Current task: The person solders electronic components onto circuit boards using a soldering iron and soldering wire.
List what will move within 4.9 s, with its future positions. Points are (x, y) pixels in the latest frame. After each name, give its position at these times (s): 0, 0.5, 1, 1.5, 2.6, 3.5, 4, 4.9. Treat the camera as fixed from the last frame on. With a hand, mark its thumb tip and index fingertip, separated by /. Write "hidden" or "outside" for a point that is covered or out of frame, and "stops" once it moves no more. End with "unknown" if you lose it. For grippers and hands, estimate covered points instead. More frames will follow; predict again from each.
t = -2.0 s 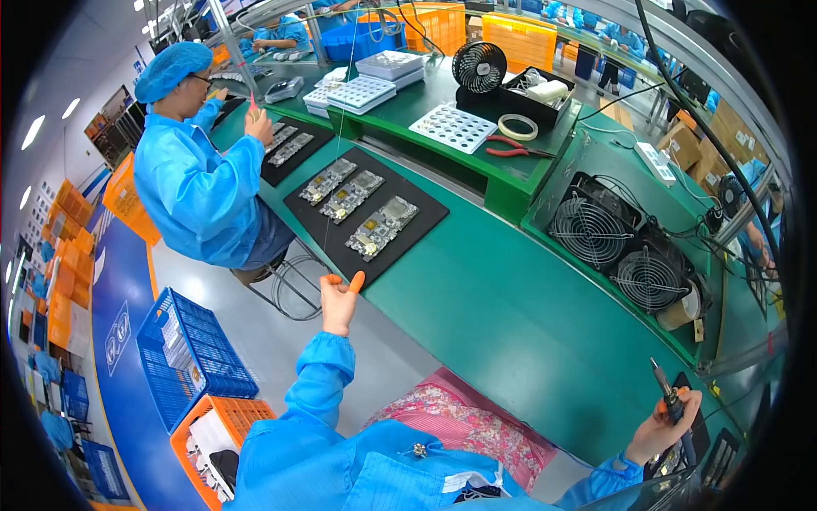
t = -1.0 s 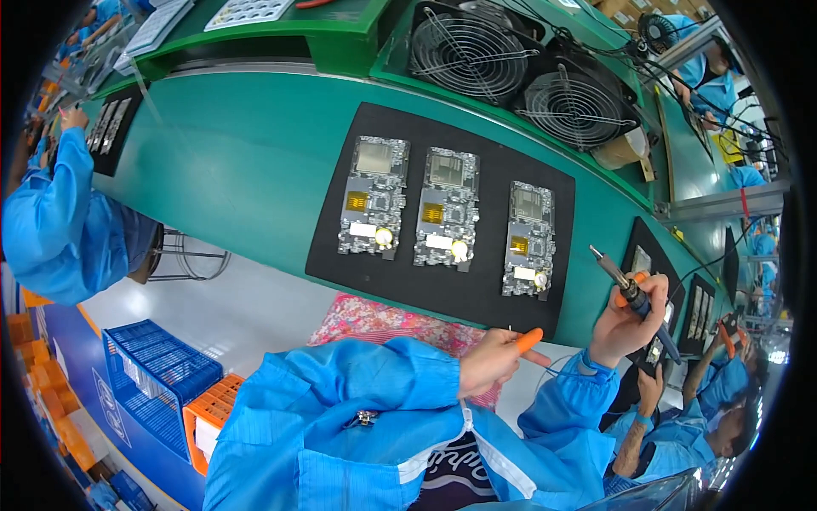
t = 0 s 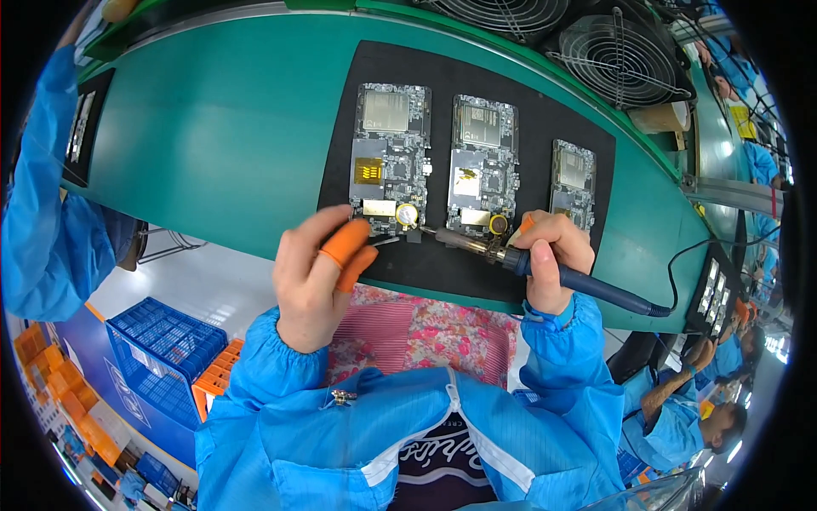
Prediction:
soldering iron with dark blue handle: (523, 262) (513, 265) (508, 268) (505, 266) (499, 270) (548, 278) (575, 283) (492, 276)
thin solder wire: (380, 243) (390, 245) (395, 241) (406, 237) (384, 245) (394, 239) (357, 239) (371, 246)
left hand: (360, 252)/(355, 224) (375, 263)/(365, 250) (383, 259)/(371, 247) (392, 253)/(390, 239) (365, 260)/(361, 249) (373, 253)/(372, 240) (340, 244)/(330, 239) (347, 259)/(342, 249)
right hand: (532, 246)/(524, 244) (519, 252)/(518, 248) (509, 251)/(511, 249) (510, 249)/(511, 249) (503, 258)/(505, 253) unknown

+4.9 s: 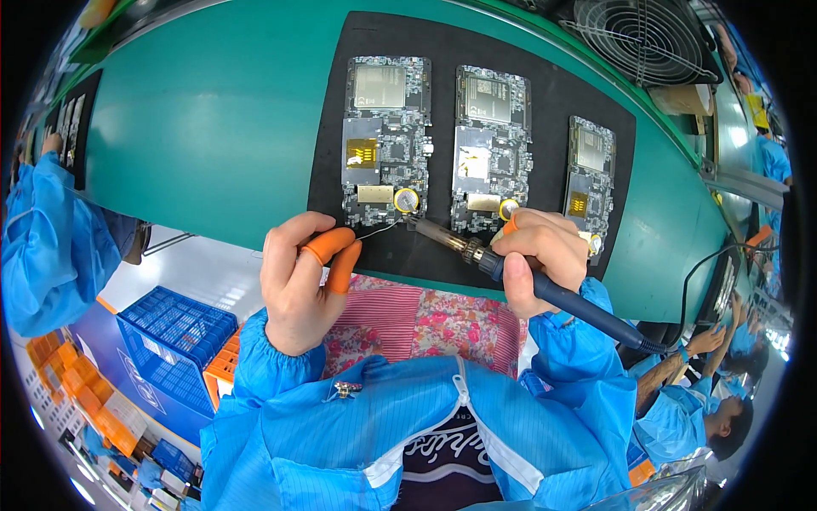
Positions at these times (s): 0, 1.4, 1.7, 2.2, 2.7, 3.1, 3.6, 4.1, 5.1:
soldering iron with dark blue handle: (503, 270) (592, 273) (590, 274) (589, 272) (600, 275) (586, 277) (582, 276) (613, 280) (641, 290)
thin solder wire: (371, 234) (472, 241) (474, 240) (487, 232) (468, 235) (474, 241) (483, 234) (462, 236) (564, 263)
left hand: (346, 248)/(340, 238) (448, 258)/(445, 249) (452, 255)/(449, 245) (461, 250)/(472, 235) (430, 243)/(442, 230) (452, 253)/(453, 239) (461, 246)/(465, 234) (443, 244)/(449, 218) (537, 276)/(549, 265)
right hand: (504, 255)/(506, 249) (602, 259)/(596, 256) (599, 262)/(594, 258) (597, 259)/(593, 257) (613, 263)/(603, 259) (594, 265)/(591, 260) (589, 264)/(587, 260) (626, 270)/(614, 263) (653, 281)/(640, 280)

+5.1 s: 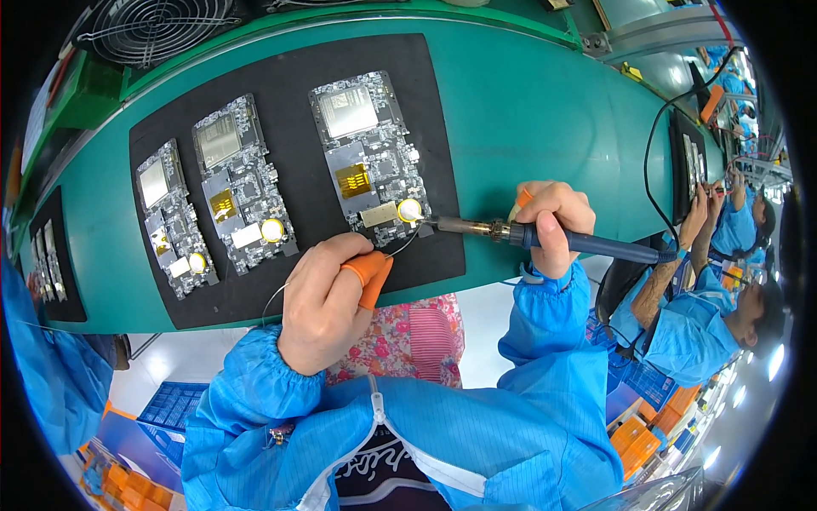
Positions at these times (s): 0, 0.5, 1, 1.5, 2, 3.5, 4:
soldering iron with dark blue handle: (530, 235) (526, 237) (528, 232) (540, 234) (522, 241) (564, 204) (640, 248)
thin solder wire: (401, 248) (401, 242) (412, 232) (388, 246) (391, 238) hidden hidden
black mat with three circuit boards: (287, 181) (287, 181) (287, 181) (287, 181) (287, 181) (286, 175) (460, 147)
left hand: (377, 274)/(371, 261) (376, 267)/(373, 254) (382, 256)/(386, 239) (359, 262)/(354, 246) (365, 254)/(365, 243) (178, 308)/(158, 286) (349, 265)/(314, 224)
right hand: (539, 218)/(530, 221) (535, 217)/(528, 223) (539, 214)/(530, 220) (560, 216)/(536, 217) (529, 222)/(521, 224) (600, 183)/(559, 187) (669, 230)/(640, 223)

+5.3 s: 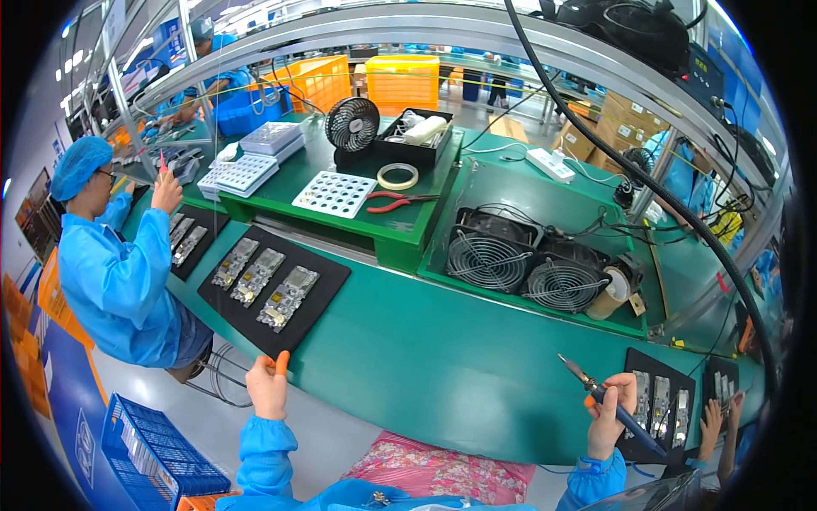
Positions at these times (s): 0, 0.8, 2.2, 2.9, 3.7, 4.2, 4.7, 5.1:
soldering iron with dark blue handle: (606, 399) (594, 405) (492, 405) (488, 406) (485, 405) (479, 407) (478, 407) (514, 406)
black mat with three circuit boards: (271, 286) (450, 368) (470, 371) stops
left hand: (286, 360)/(271, 365) (530, 448)/(538, 455) (402, 409)/(398, 400) (407, 409)/(402, 398) (398, 412)/(392, 400) (402, 410)/(397, 399) (410, 406)/(407, 398) (395, 403)/(395, 385)
right hand: (613, 386)/(610, 385) (589, 396)/(598, 389) (491, 396)/(495, 394) (486, 398)/(490, 396) (485, 396)/(489, 396) (479, 400)/(484, 398) (478, 399)/(484, 398) (518, 397)/(518, 397)

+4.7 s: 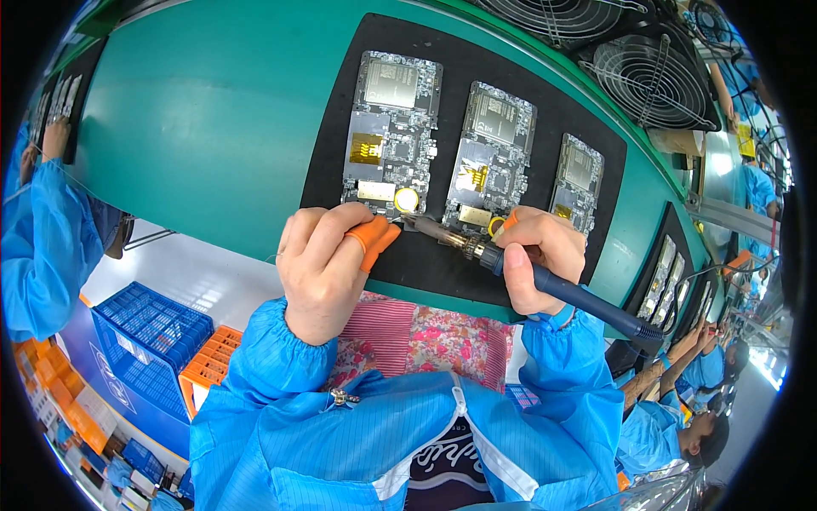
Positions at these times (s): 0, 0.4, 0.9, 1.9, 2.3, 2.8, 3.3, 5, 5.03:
soldering iron with dark blue handle: (500, 262) (563, 279) (583, 290) (573, 284) (570, 281) (571, 284) (572, 283) (565, 289) (565, 289)
thin solder wire: (397, 222) (368, 228) (470, 257) (479, 251) (478, 246) (360, 258) (353, 256) (462, 247) (463, 246)
left hand: (374, 234)/(368, 227) (345, 242)/(341, 216) (450, 273)/(451, 259) (451, 268)/(458, 255) (452, 264)/(460, 250) (450, 259)/(465, 238) (434, 257)/(451, 243) (437, 260)/(444, 249) (438, 260)/(445, 248)
right hand: (502, 247)/(511, 245) (576, 269)/(568, 258) (595, 277)/(587, 272) (579, 272)/(579, 273) (578, 269)/(578, 272) (579, 270)/(579, 273) (579, 269)/(579, 272) (572, 277)/(572, 274) (572, 277)/(572, 274)

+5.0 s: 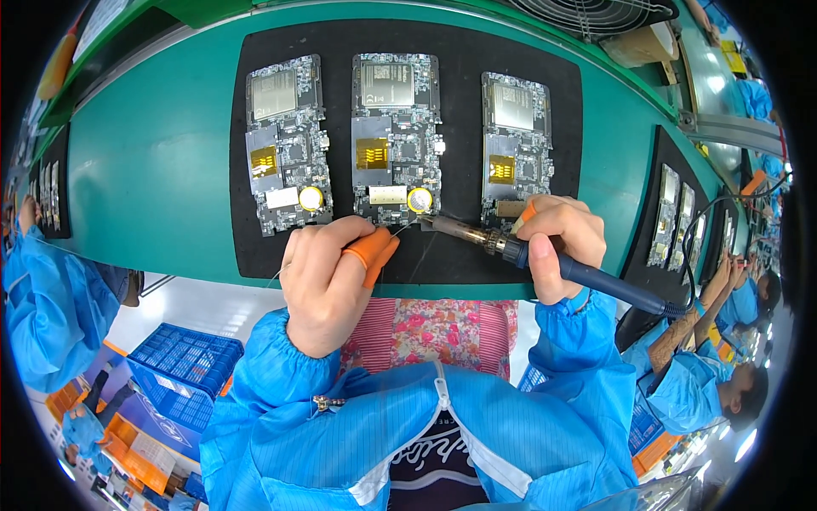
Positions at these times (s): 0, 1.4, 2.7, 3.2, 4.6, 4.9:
soldering iron with dark blue handle: (523, 254) (587, 234) (566, 272) (568, 273) (556, 277) (576, 273)
thin solder wire: (401, 229) (409, 255) (449, 241) (437, 245) (330, 267) (327, 265)
black mat with three circuit boards: (403, 151) (371, 146) stops
left hand: (381, 248)/(376, 236) (381, 271)/(372, 261) (418, 257)/(422, 250) (415, 252)/(417, 228) (429, 253)/(439, 233) (419, 253)/(436, 230)
right hand: (528, 239)/(531, 235) (617, 214)/(589, 220) (571, 258)/(568, 260) (573, 259)/(569, 260) (562, 264)/(562, 263) (588, 264)/(578, 258)

